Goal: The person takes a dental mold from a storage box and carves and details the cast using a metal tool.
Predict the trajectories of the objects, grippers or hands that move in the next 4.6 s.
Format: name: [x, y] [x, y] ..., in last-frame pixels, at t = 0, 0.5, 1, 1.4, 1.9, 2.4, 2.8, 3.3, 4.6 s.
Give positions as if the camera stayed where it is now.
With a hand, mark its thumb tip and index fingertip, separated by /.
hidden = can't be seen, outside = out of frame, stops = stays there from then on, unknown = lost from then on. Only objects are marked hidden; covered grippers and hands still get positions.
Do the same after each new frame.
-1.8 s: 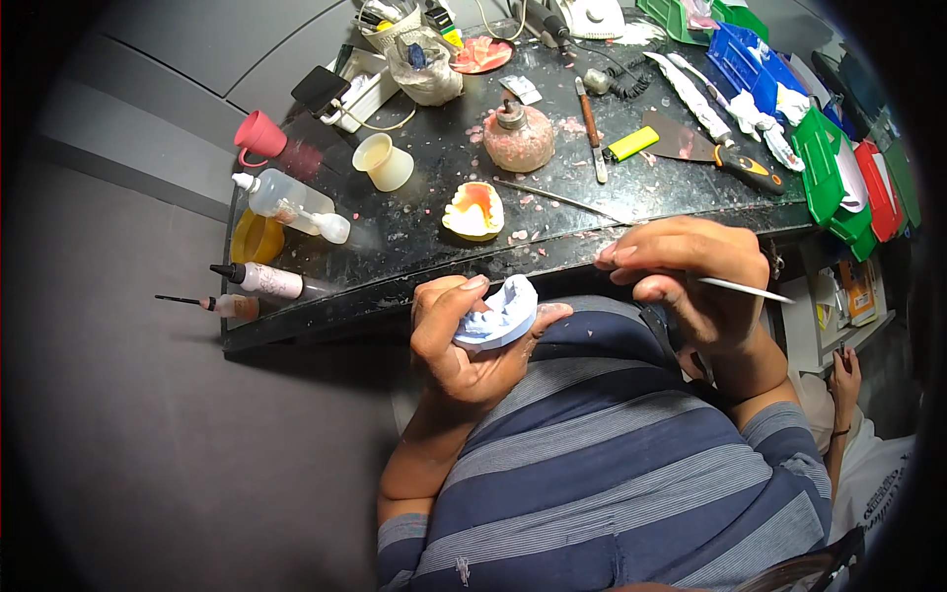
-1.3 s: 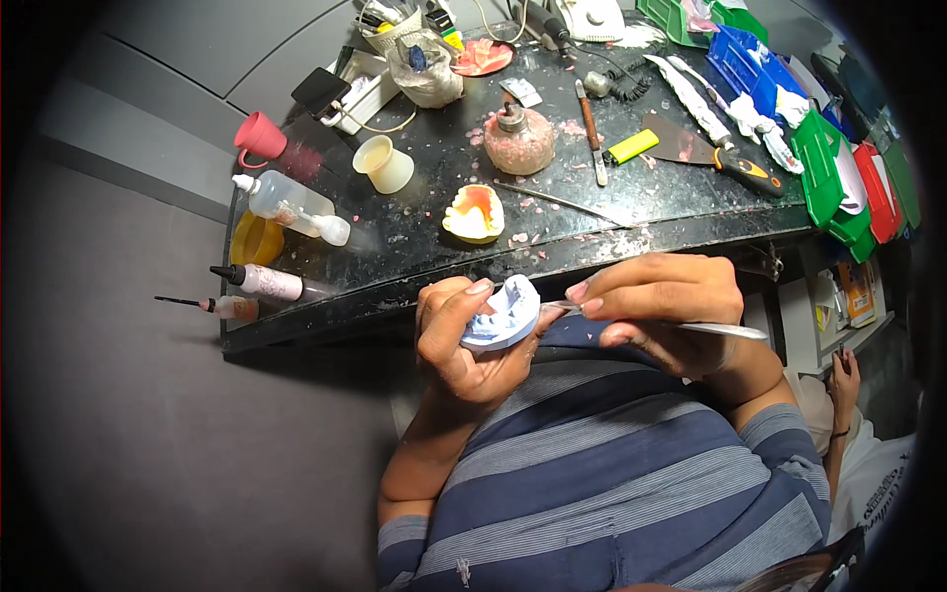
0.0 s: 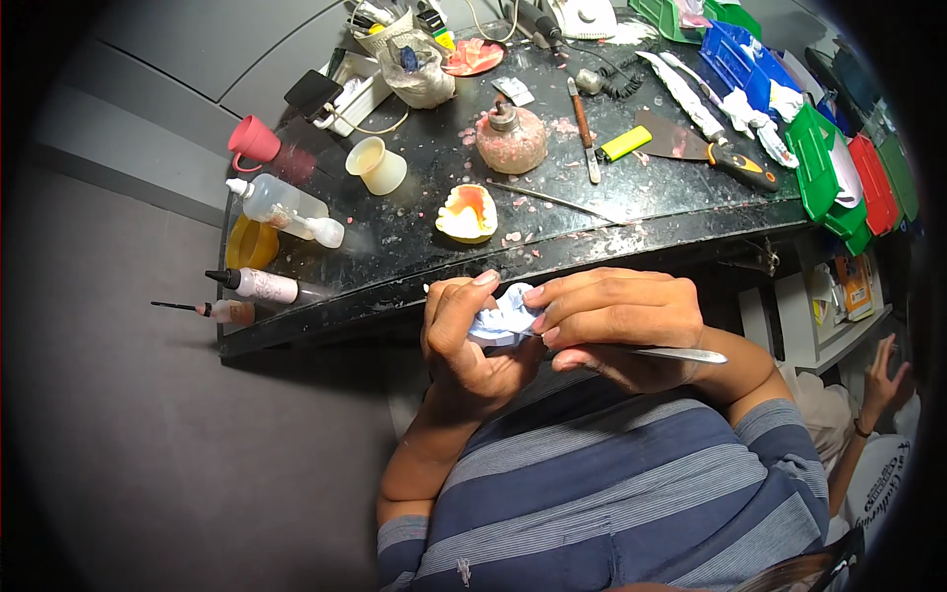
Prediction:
light blue dental cast: [505, 317] [504, 317] [503, 322] [503, 333] [503, 340] [505, 340] [509, 339] [508, 335] [389, 310]
flat metal carving tool: hidden [622, 352] [622, 355] [624, 370] [623, 379] [621, 384] [622, 382] [619, 380] [652, 188]
left hand: [551, 312]/[483, 277] [549, 313]/[480, 278] [559, 322]/[482, 279] [570, 340]/[486, 285] [579, 383]/[487, 288] [576, 379]/[487, 281] [577, 374]/[492, 277] [573, 359]/[487, 272] [339, 290]/[389, 255]

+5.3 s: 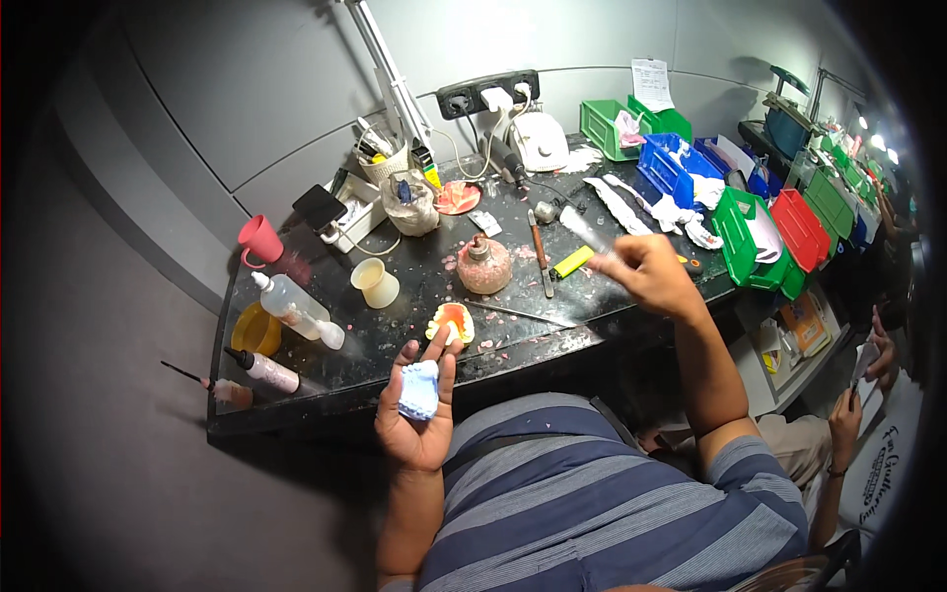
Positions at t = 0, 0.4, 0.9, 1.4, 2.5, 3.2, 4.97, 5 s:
light blue dental cast: [419, 391] [447, 397] [488, 434] [485, 452] [489, 455] stops
flat metal carving tool: [604, 249] [659, 231] [591, 398] [581, 434] [589, 444] [586, 424] [589, 440] [589, 441]
left hand: [384, 368]/[408, 345] [440, 376]/[454, 357] [535, 443]/[517, 403] [529, 460]/[519, 429] stops
right hand: [596, 258]/[628, 274] [654, 227]/[625, 252] [557, 417]/[551, 397] [546, 462]/[535, 441] [547, 452]/[537, 440] [545, 451]/[534, 434] [545, 456]/[542, 445] [545, 454]/[541, 444]

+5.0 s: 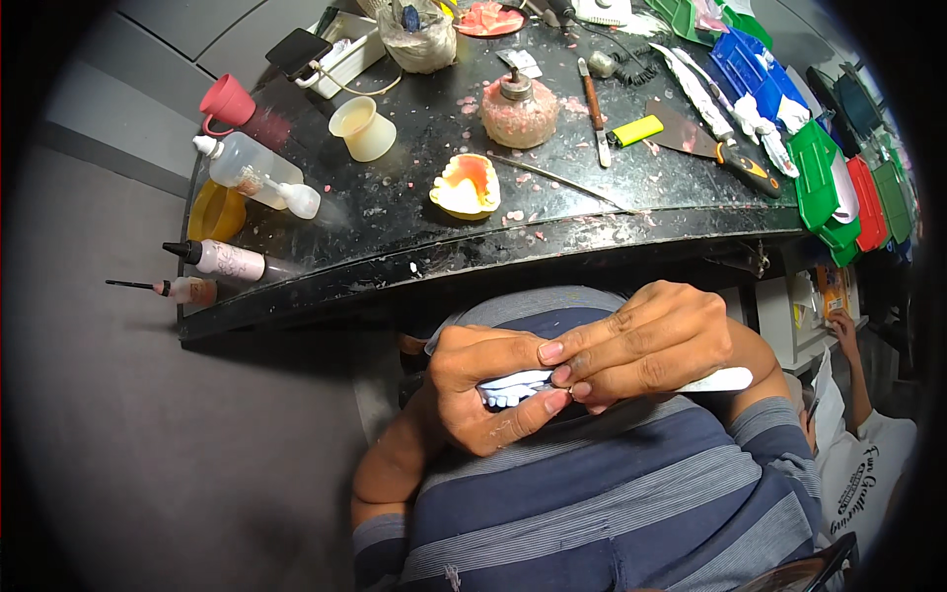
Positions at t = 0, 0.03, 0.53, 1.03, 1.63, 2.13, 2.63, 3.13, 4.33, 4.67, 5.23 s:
light blue dental cast: [513, 388] [513, 388] [511, 371] [513, 372] [511, 372] [512, 365] [513, 366] [516, 363] [515, 361] [515, 362] [516, 369]
flat metal carving tool: [651, 388] [651, 389] [638, 325] [632, 313] [633, 313] [629, 305] [626, 307] [626, 305] [625, 308] [628, 311] [640, 338]
left hand: [557, 397]/[565, 352] [556, 397]/[563, 351] [560, 378]/[554, 343] [560, 377]/[553, 342] [566, 390]/[554, 345] [563, 382]/[552, 339] [565, 388]/[552, 340] [565, 388]/[549, 341] [561, 387]/[548, 331] [554, 388]/[546, 332] [556, 408]/[548, 346]
right hand: [588, 395]/[590, 385] [588, 393]/[589, 383] [583, 359]/[575, 349] [584, 343]/[573, 342] [583, 348]/[575, 342] [581, 335]/[573, 334] [578, 337]/[570, 333] [578, 335]/[571, 332] [575, 335]/[567, 329] [575, 334]/[569, 334] [585, 378]/[577, 355]

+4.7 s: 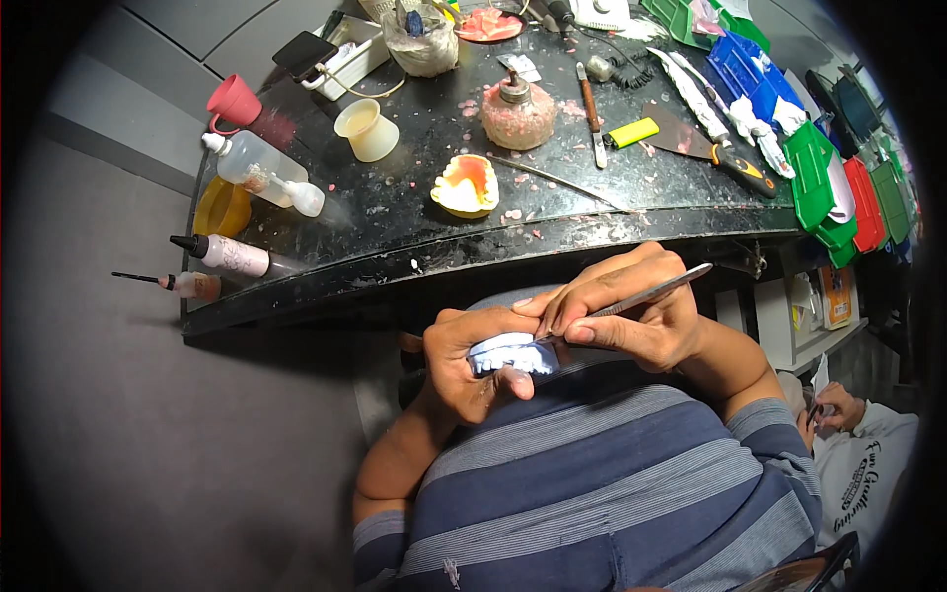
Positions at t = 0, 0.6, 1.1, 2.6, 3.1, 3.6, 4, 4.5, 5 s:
light blue dental cast: [512, 355] [513, 361] [506, 359] [485, 305] [479, 317] [483, 318] [481, 313] [491, 318] [458, 288]
flat metal carving tool: [623, 305] [635, 331] [631, 371] [654, 197] [615, 344] [606, 371] [601, 376] [613, 373] [596, 173]
left hand: [550, 380]/[543, 327] [552, 399]/[544, 339] [544, 361]/[544, 352] [491, 325]/[497, 232] [555, 332]/[471, 285] [543, 331]/[470, 299] [540, 324]/[470, 298] [541, 319]/[474, 302] [515, 285]/[453, 266]
right hand: [570, 327]/[565, 327] [580, 370]/[572, 347] [583, 367]/[570, 356] [634, 201]/[604, 194] [561, 355]/[552, 322] [547, 367]/[538, 340] [547, 358]/[541, 335] [563, 353]/[553, 336] [602, 193]/[621, 236]

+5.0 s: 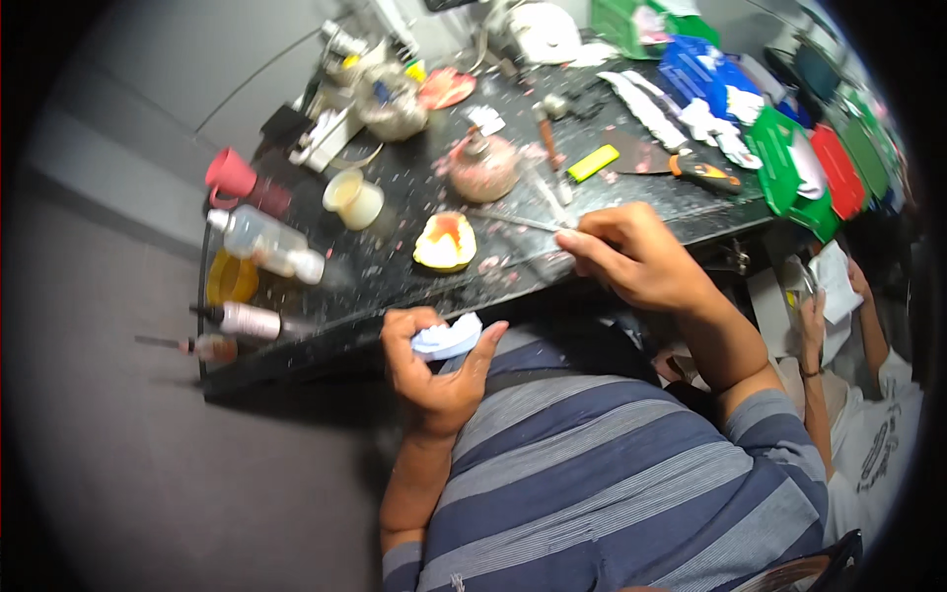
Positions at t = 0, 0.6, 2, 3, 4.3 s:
light blue dental cast: [447, 339] [385, 366] [348, 442] [360, 407] [427, 350]
flat metal carving tool: [559, 212] [577, 217] stops
metal air blow gun: [738, 258] [726, 256] [653, 338] [733, 247] [745, 265]
left hand: [499, 329]/[439, 321] [393, 353]/[364, 340] [309, 437]/[338, 411] [303, 386]/[353, 355] [346, 309]/[447, 296]
right hand: [561, 233]/[588, 267] [714, 266]/[733, 259] [637, 362]/[633, 327] [725, 247]/[732, 246] [593, 237]/[600, 224]

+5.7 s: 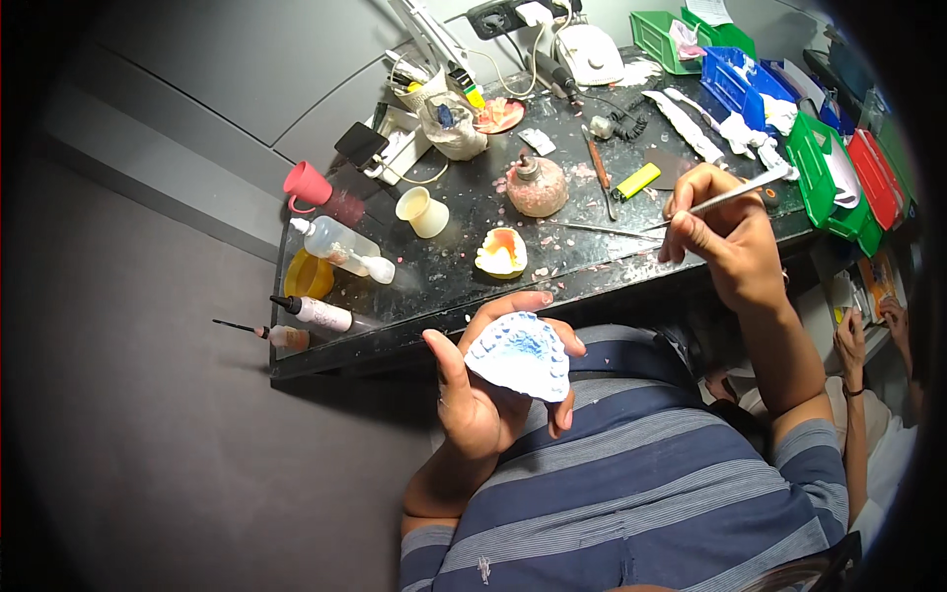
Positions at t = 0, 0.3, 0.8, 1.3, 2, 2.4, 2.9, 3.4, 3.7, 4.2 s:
flat metal carving tool: [710, 203] [670, 299] [644, 291] [639, 303] [630, 288] [627, 280] [615, 320] [615, 324] [620, 329] [621, 339]
left hand: [410, 327]/[539, 291] [416, 345]/[537, 298] [430, 365]/[534, 296] [439, 378]/[532, 297] [448, 354]/[544, 298] [438, 326]/[541, 293] [440, 327]/[532, 300] [466, 325]/[525, 311] [468, 319]/[525, 315] [471, 321]/[526, 326]
right hand: [672, 219]/[677, 213] [617, 302]/[607, 284] [598, 313]/[584, 287] [584, 324]/[577, 310] [580, 320]/[575, 311] [576, 309]/[568, 295] [561, 331]/[556, 316] [570, 335]/[557, 320] [572, 340]/[562, 327] [574, 343]/[565, 331]

